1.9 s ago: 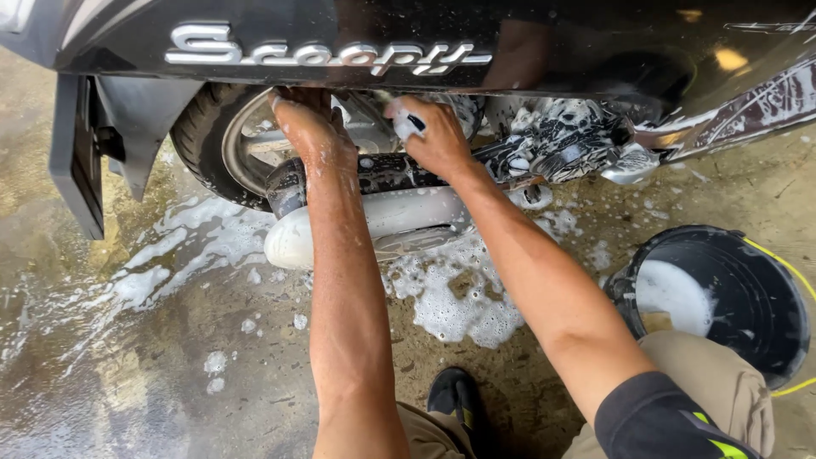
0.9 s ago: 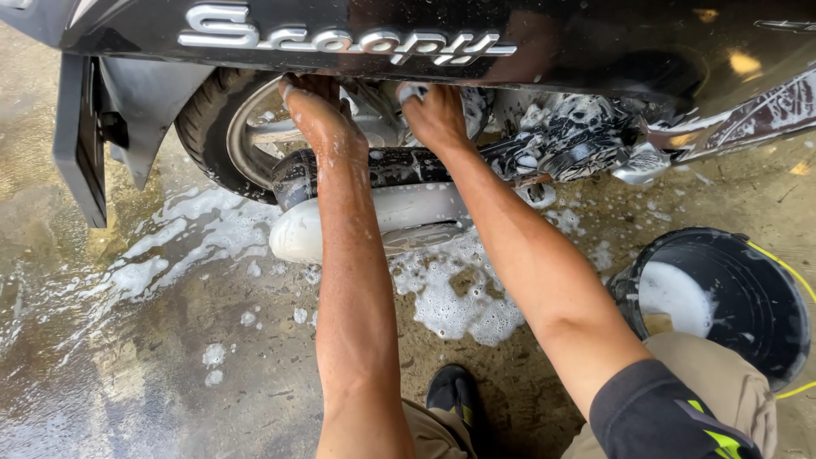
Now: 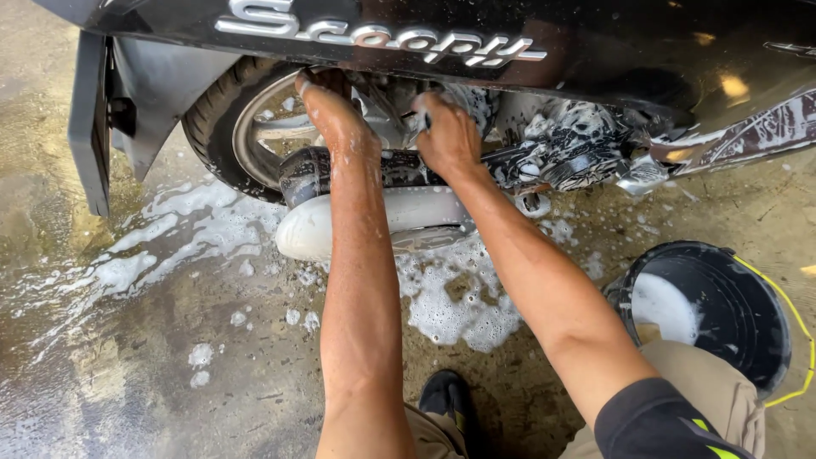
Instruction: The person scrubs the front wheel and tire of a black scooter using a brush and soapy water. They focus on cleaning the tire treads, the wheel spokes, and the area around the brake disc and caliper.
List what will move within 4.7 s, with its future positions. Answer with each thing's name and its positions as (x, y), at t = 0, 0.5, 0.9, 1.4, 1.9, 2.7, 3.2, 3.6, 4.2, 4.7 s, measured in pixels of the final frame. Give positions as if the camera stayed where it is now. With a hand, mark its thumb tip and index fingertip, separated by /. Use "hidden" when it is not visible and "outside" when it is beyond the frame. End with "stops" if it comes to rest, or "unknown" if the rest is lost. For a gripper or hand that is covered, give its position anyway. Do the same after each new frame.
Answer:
small brush with black-tipped handle: (418, 115) (422, 114) (412, 114) (410, 110) (410, 106) (406, 106) (431, 106) (436, 125) (401, 130) (405, 123)
left hand: (297, 82)/(306, 70) (295, 84)/(306, 64) (298, 83)/(304, 69) (285, 71)/(315, 68) (314, 82)/(312, 54) (336, 74)/(362, 56) (325, 84)/(333, 62) stops
right hand: (439, 133)/(420, 107) (431, 132)/(420, 108) (432, 136)/(404, 108) (418, 126)/(417, 124) (406, 109)/(418, 86) (425, 133)/(400, 91) (429, 112)/(415, 108) (440, 140)/(420, 129) (422, 156)/(405, 153) (416, 142)/(399, 142)

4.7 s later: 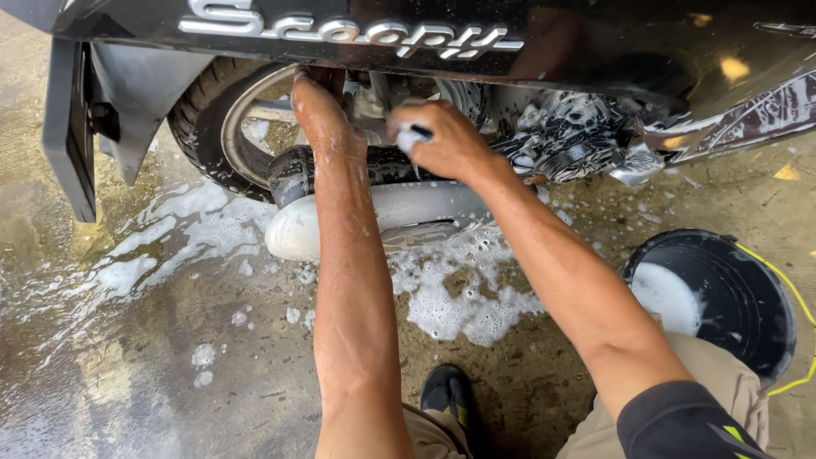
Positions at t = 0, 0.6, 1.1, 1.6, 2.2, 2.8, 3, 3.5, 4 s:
small brush with black-tipped handle: (398, 121) (420, 125) (466, 130) (451, 121) (467, 106) (437, 115) (466, 115) (444, 114) (452, 101)
scooter wheel with silver spokes and black tire: (331, 107) (329, 119) (326, 120) (333, 118) (325, 114) (333, 116) (316, 112) stops
left hand: (309, 80)/(322, 57) (321, 80)/(336, 61) (317, 77)/(333, 53) (329, 79)/(334, 53) (332, 61)/(346, 40) (308, 58)/(322, 36) (315, 52)/(335, 18) (307, 63)/(329, 50) (300, 77)/(320, 69)
right hand: (409, 141)/(392, 141) (420, 142)/(411, 137) (465, 154)/(457, 150) (456, 143)/(446, 142) (486, 144)/(471, 137) (444, 136)/(441, 139) (495, 152)/(473, 140) (458, 139)/(446, 144) (468, 142)/(462, 138)

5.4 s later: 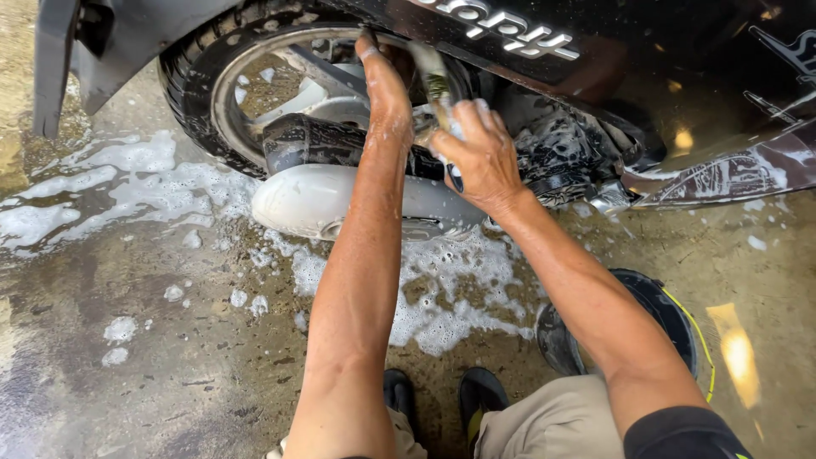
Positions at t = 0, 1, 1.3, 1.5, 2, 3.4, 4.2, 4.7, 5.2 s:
small brush with black-tipped handle: (441, 115) (432, 148) (438, 135) (403, 125) (427, 136) (394, 109) (417, 143) (438, 127) (442, 138)
scooter wheel with silver spokes and black tire: (331, 94) (341, 105) (360, 105) (366, 103) (361, 102) (338, 109) (311, 97) (293, 101) (301, 106)
left hand: (357, 41)/(366, 29) (312, 46)/(335, 26) (312, 38)/(345, 51) (339, 56)/(301, 47) (341, 36)/(311, 34) (284, 47)/(306, 39) (338, 38)/(344, 34) (338, 44)/(350, 43) (345, 40)/(343, 37)
right hand: (440, 135)/(443, 145) (434, 156)/(421, 154) (438, 142)/(432, 131) (397, 133)/(389, 120) (428, 142)/(423, 137) (392, 127)/(386, 118) (421, 151)/(416, 143) (447, 150)/(437, 132) (460, 165)/(440, 143)

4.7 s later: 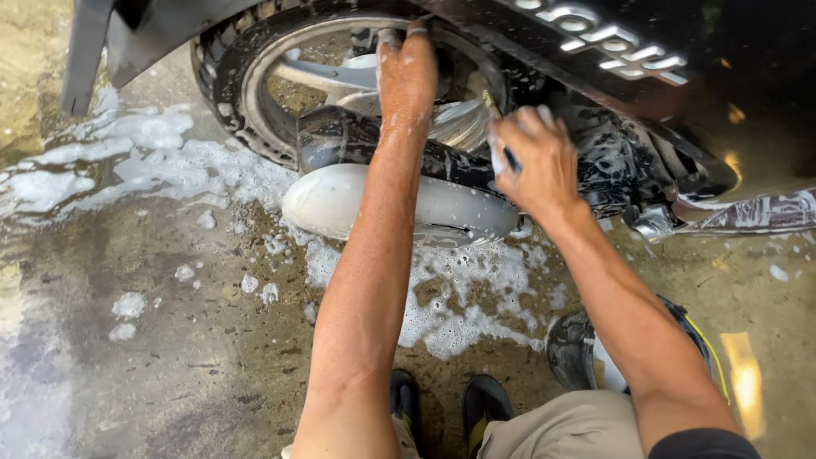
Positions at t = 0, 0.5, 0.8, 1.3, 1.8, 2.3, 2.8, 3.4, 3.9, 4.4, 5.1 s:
small brush with black-tipped handle: (497, 125) (499, 136) (509, 122) (545, 140) (583, 212) (319, 306) (289, 169) (397, 148) hidden hidden (329, 170)
scooter wheel with silver spokes and black tire: (365, 84) (371, 90) (380, 90) (470, 114) (479, 113) (339, 91) (383, 106) (385, 98) (386, 92) (383, 96) (387, 76)
left hand: (413, 27)/(419, 27) (421, 23)/(411, 21) (404, 24)/(408, 29) (354, 8)/(336, 5) (127, 127)/(143, 128) (223, 98)/(175, 63) (267, 115)/(259, 107) unknown
right hand: (502, 149)/(496, 129) (515, 166)/(496, 141) (513, 177)/(505, 139) (538, 152)/(536, 151) (576, 233)/(575, 225) (355, 334)/(316, 323) (295, 185)/(289, 170) (399, 154)/(402, 155) (362, 175)/(358, 183) (347, 179)/(343, 181) (329, 171)/(323, 148)

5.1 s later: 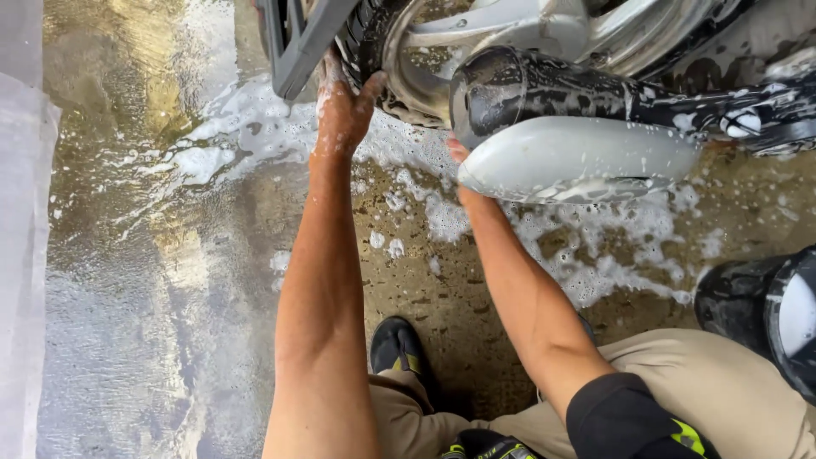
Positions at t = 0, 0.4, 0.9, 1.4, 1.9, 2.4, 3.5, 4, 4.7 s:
small brush with black-tipped handle: (455, 140) (445, 125) (416, 128) (421, 108) (424, 115) (423, 118) (428, 101) (430, 137) (440, 129)
scooter wheel with silver spokes and black tire: (542, 32) (537, 28) (549, 17) (557, 22) (549, 17) (549, 20) (561, 17) (554, 25) (550, 20)
left hand: (387, 75)/(326, 42) (366, 44)/(329, 37) (366, 53)/(336, 30) (368, 59)/(344, 36) (378, 57)/(350, 39) (379, 59)/(343, 37) (379, 63)/(349, 31) (377, 57)/(333, 27) (378, 67)/(345, 33)
right hand: (461, 142)/(444, 117) (451, 134)/(439, 129) (421, 148)/(414, 139) (423, 129)/(412, 117) (430, 116)/(420, 111) (419, 122)/(412, 106) (444, 135)/(427, 118) (434, 147)/(434, 138) (444, 148)/(437, 128)

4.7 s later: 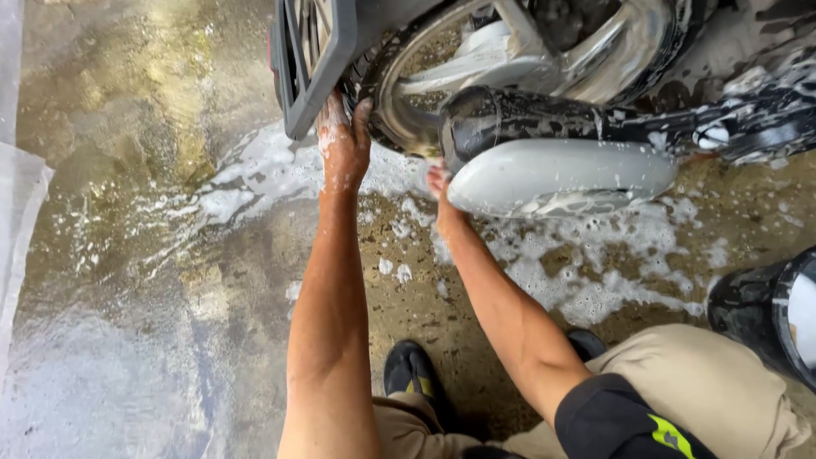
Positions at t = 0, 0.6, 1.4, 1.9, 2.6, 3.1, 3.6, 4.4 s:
small brush with black-tipped handle: (436, 158) (428, 155) (427, 158) (416, 146) (416, 159) (409, 152) (421, 169) (444, 156)
left hand: (370, 109)/(339, 82) (377, 115)/(349, 96) (371, 109)/(339, 84) (379, 122)/(342, 95) (376, 107)/(339, 78) (368, 112)/(340, 86) (353, 91)/(334, 86) (374, 103)/(353, 98)
right hand: (441, 175)/(434, 157) (436, 161)/(429, 147) (419, 177)/(417, 162) (417, 161)/(409, 140) (418, 174)/(414, 161) (404, 166)/(395, 159) (411, 177)/(405, 177) (446, 158)/(444, 153)

